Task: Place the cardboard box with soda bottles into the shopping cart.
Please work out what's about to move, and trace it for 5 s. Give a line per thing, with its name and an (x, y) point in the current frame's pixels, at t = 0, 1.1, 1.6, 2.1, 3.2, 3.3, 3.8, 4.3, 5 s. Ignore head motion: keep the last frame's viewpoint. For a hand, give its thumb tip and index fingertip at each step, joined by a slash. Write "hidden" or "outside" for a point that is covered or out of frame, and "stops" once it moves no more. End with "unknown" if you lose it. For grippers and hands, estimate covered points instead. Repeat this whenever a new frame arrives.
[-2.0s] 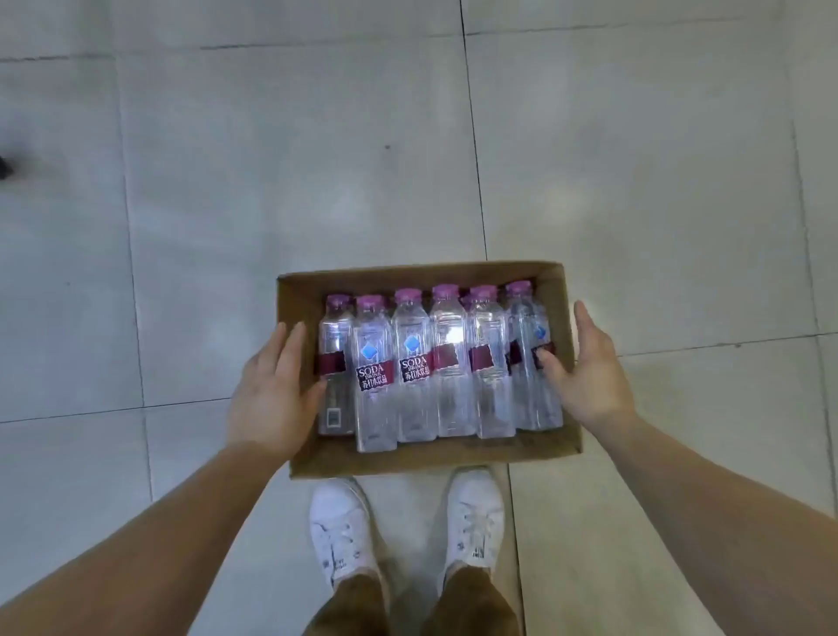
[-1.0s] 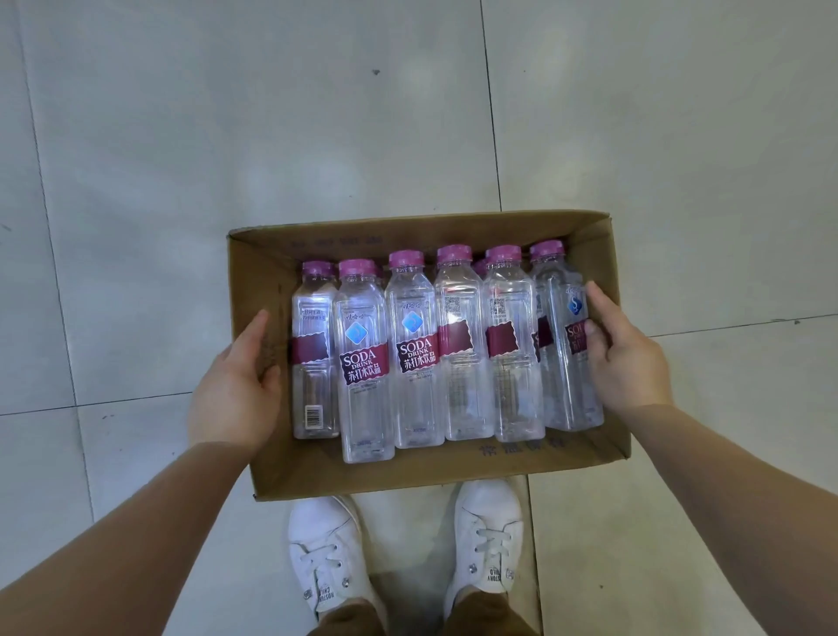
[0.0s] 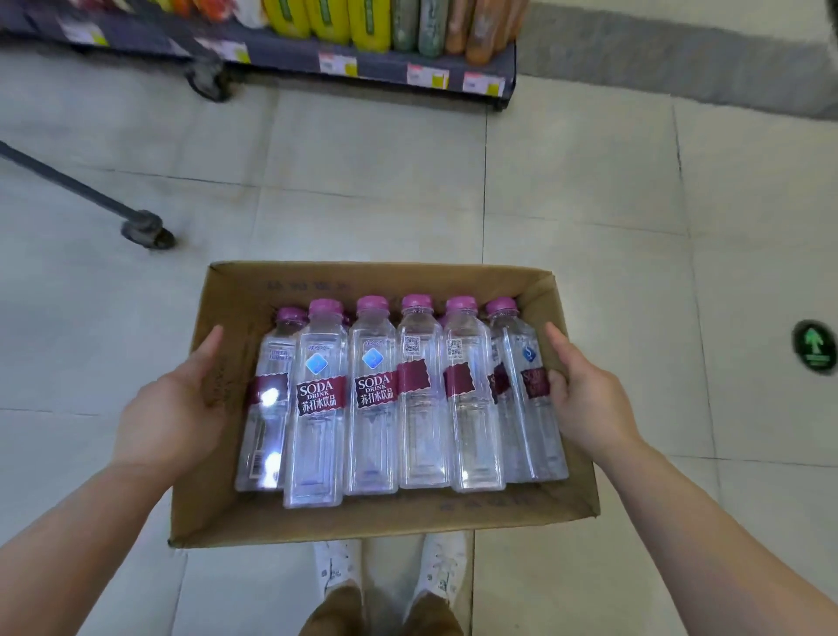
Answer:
open cardboard box: (385, 400) hidden hidden hidden outside outside outside outside outside

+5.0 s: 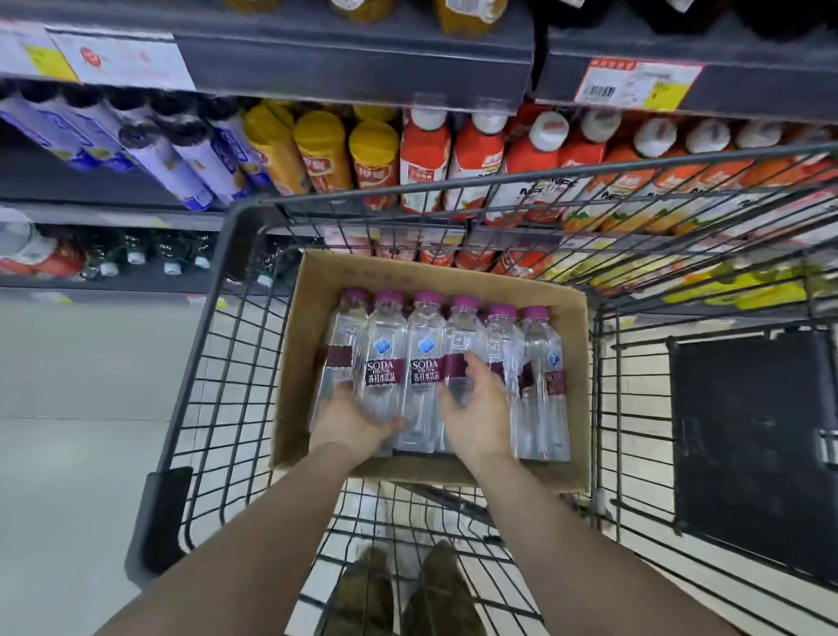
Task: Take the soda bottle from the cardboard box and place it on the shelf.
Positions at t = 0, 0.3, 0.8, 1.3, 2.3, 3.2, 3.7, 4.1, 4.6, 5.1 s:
pink-capped soda bottle: (381, 372) (381, 371) (354, 358) (337, 368) hidden hidden hidden hidden hidden hidden
pink-capped soda bottle: (423, 372) (423, 372) (402, 372) (396, 371) hidden hidden hidden hidden hidden hidden
left hand: (409, 418)/(355, 388) (414, 407)/(363, 389) (390, 394)/(377, 380) (372, 412)/(371, 393) unknown
right hand: (439, 384)/(467, 351) (424, 385)/(453, 357) (395, 392)/(412, 361) (378, 402)/(400, 372) unknown

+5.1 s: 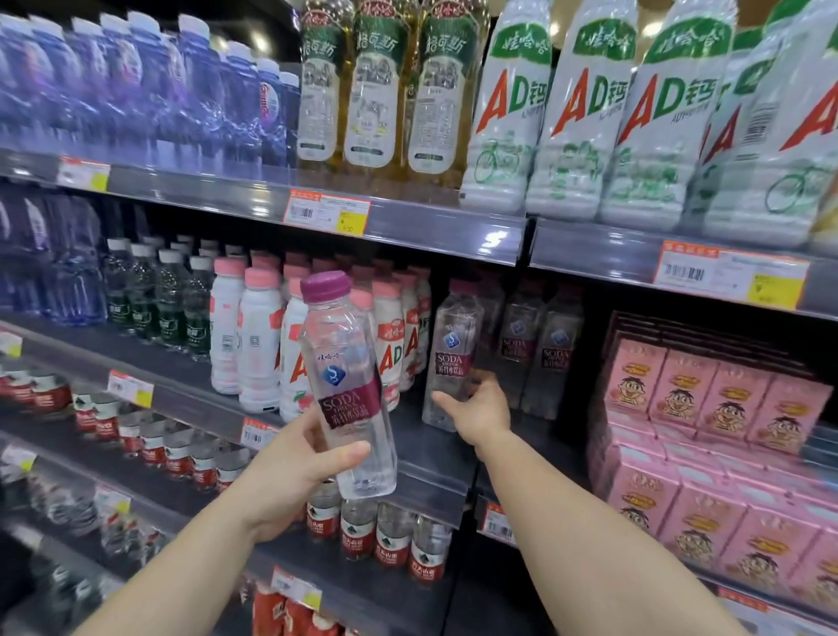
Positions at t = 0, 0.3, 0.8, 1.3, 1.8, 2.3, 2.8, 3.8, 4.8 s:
pink-capped soda bottle: (348, 387) (329, 393) (340, 405) (443, 363) (482, 366) (479, 352) (479, 349) (482, 355) hidden
pink-capped soda bottle: (453, 355) (445, 344) (439, 340) (439, 340) (440, 340) (440, 340) (440, 340) (440, 340) hidden
left hand: (374, 451)/(369, 408) (353, 453)/(345, 412) (361, 461)/(349, 413) (456, 435)/(446, 388) (421, 410)/(409, 386) (400, 418)/(394, 398) (399, 426)/(392, 399) (472, 436)/(452, 390) unknown
right hand: (432, 393)/(465, 377) (428, 377)/(459, 363) (424, 374)/(455, 360) (424, 449)/(447, 389) (458, 424)/(491, 398) (470, 401)/(497, 387) (473, 400)/(494, 382) (509, 417)/(533, 385) unknown

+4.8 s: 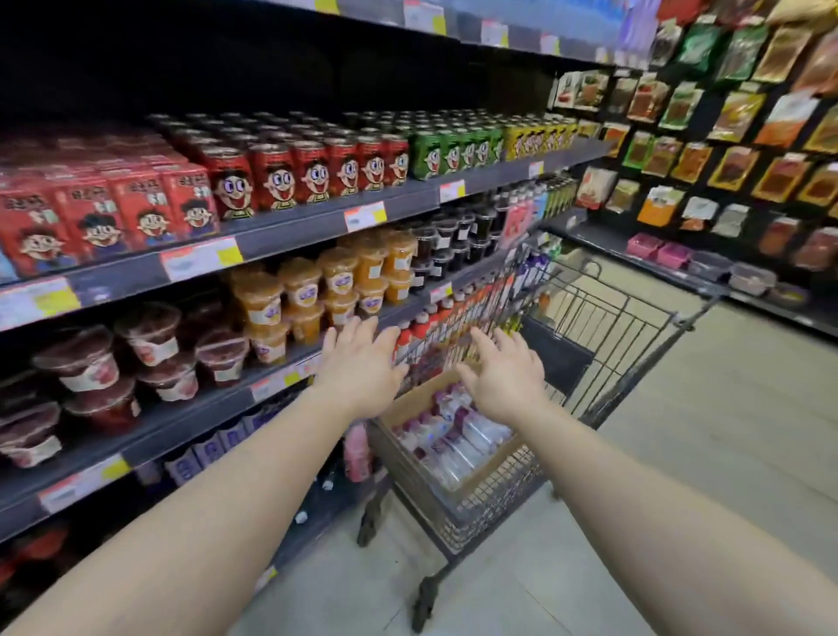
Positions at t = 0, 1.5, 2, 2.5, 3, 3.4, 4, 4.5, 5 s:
pink-capped soda bottle: hidden (462, 410) (458, 417) (438, 402) (433, 417) (435, 398) (284, 495) hidden hidden
pink-capped soda bottle: hidden (478, 396) (478, 396) (478, 396) (473, 400) (470, 391) (330, 447) hidden hidden
left hand: (406, 357)/(394, 322) (442, 418)/(421, 403) (440, 422)/(421, 411) (460, 388)/(447, 403) (447, 416)/(433, 419) (451, 393)/(432, 401) (325, 477)/(293, 478) unknown
right hand: (456, 357)/(474, 322) (467, 425)/(476, 410) (464, 424)/(466, 420) (452, 418)/(441, 404) (481, 419)/(490, 404) (478, 403)/(475, 400) (359, 474)/(328, 465) unknown

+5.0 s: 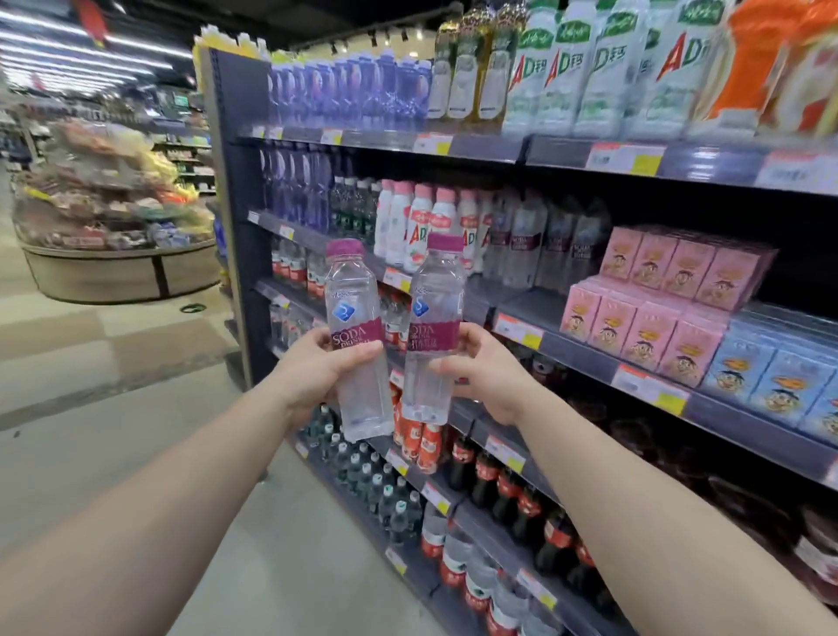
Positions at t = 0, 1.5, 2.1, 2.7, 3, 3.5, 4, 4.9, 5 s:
pink-capped soda bottle: (357, 340) (455, 238) (445, 253) (478, 234) (526, 250) (571, 257) stops
pink-capped soda bottle: (433, 330) (540, 248) (547, 245) stops
left hand: (385, 344)/(364, 333) (455, 237)/(467, 234) (447, 248)/(456, 247) (480, 240)/(485, 230) (529, 264)/(531, 245) (524, 278)/(527, 253) (510, 284)/(515, 256) (498, 278)/(504, 251) (494, 276)/(500, 248)
right hand: (428, 366)/(437, 334) (534, 259)/(566, 235) (543, 256)/(572, 237) (499, 224)/(531, 197) (512, 229)/(543, 198) (564, 235)/(601, 214) (568, 232)/(604, 213) (571, 250)/(603, 212) (571, 251)/(606, 211)

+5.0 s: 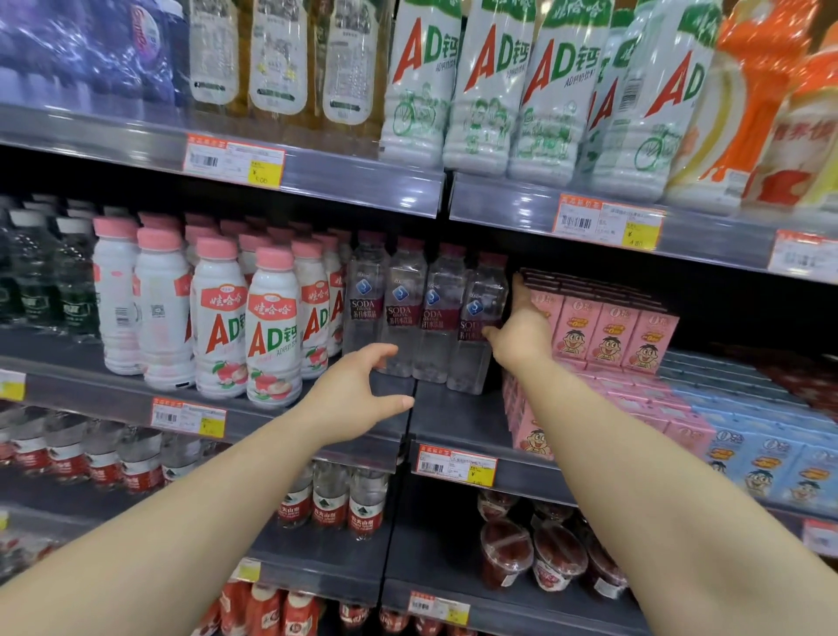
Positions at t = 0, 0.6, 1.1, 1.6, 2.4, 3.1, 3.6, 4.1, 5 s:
left hand: (412, 396)/(397, 340) (383, 400)/(375, 342) (398, 399)/(391, 344) (607, 477)/(576, 410) outside outside outside outside outside
right hand: (488, 326)/(519, 270) (465, 375)/(476, 335) (452, 381)/(472, 338) (698, 497)/(728, 438) outside outside outside outside outside

